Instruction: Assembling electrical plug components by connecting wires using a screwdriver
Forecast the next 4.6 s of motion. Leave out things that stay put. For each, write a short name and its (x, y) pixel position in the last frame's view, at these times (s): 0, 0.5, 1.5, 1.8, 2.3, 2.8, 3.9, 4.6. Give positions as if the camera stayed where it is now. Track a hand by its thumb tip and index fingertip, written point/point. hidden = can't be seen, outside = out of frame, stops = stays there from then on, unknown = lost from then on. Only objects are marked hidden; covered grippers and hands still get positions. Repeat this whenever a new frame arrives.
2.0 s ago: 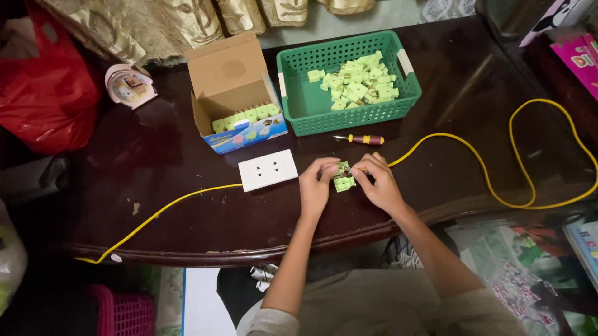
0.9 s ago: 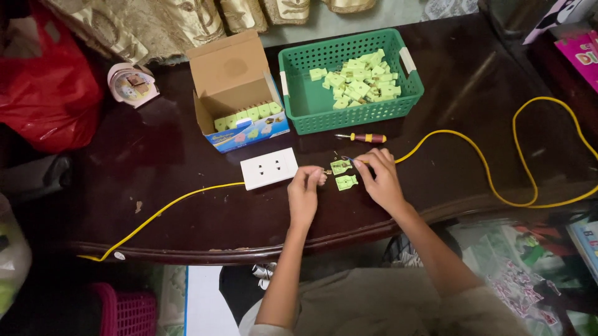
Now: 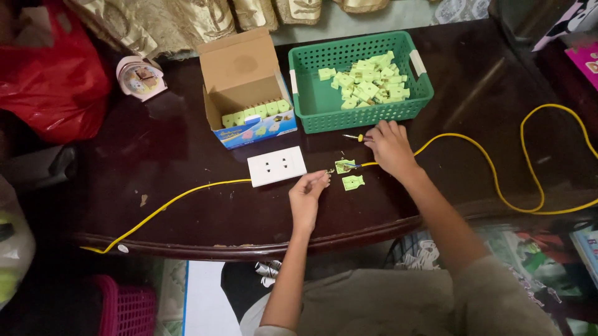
maroon and yellow screwdriver: (371, 139) (363, 182) stops
left hand: (327, 178)/(325, 171) (333, 174)/(331, 169) (337, 177)/(336, 173) stops
right hand: (366, 142)/(369, 136) (355, 185)/(360, 173) (358, 181)/(356, 175) (356, 185)/(360, 177) (355, 184)/(360, 177) (353, 183)/(359, 177) (356, 181)/(359, 178) (354, 185)/(361, 179)

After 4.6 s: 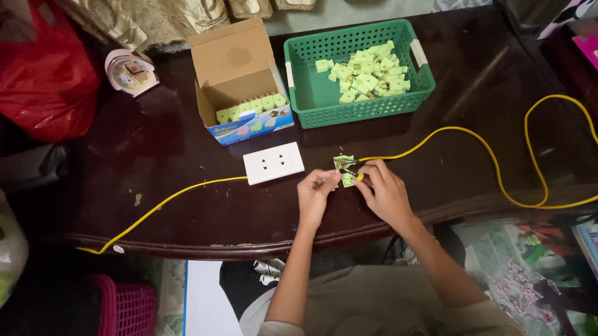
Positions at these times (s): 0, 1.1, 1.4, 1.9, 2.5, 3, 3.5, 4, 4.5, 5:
maroon and yellow screwdriver: (363, 177) (370, 173) (373, 174) (372, 174) (375, 175) (374, 177) (372, 178) (373, 178) (374, 183) (380, 184)

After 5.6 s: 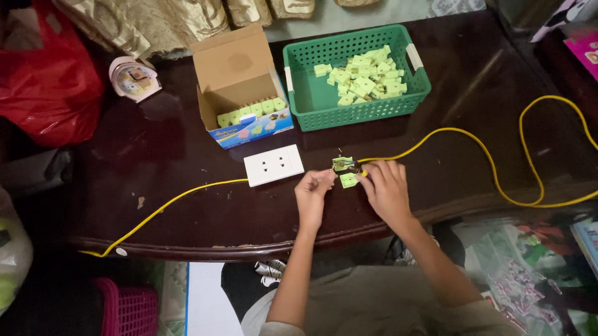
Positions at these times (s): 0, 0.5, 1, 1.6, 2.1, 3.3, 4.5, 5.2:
maroon and yellow screwdriver: (366, 174) (375, 129) (401, 118) stops
yellow cable with stripped wire ends: (483, 147) (483, 147) (484, 147) (485, 149) (485, 151) (485, 151) (491, 158) (490, 155)
small metal plug pin: (335, 172) (337, 173) (332, 168) (329, 155) (335, 158) (336, 167) stops
left hand: (334, 176)/(333, 171) (333, 173)/(333, 171) (330, 174)/(328, 165) (326, 160)/(325, 145) (333, 161)/(334, 146) (332, 167)/(340, 164) (336, 174)/(345, 156) (342, 175)/(342, 154)
right hand: (355, 176)/(363, 169) (364, 135)/(370, 126) (355, 162)/(361, 160) (355, 162)/(354, 163) (355, 161)/(354, 165) (358, 170)/(361, 170) (353, 163)/(354, 163) (352, 165)/(353, 165)

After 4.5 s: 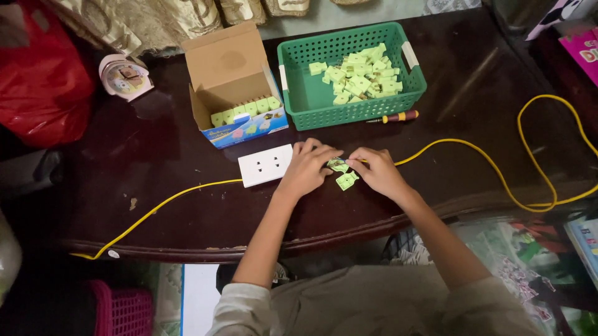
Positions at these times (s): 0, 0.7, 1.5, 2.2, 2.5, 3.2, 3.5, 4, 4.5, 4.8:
left hand: (332, 173)/(341, 154) (337, 173)/(338, 152) (330, 163)/(330, 153) (324, 161)/(329, 165) (324, 162)/(329, 166) (325, 167)/(331, 170) (324, 166)/(331, 169) (322, 168)/(331, 168) (321, 171)/(331, 170) (322, 173)/(329, 170)

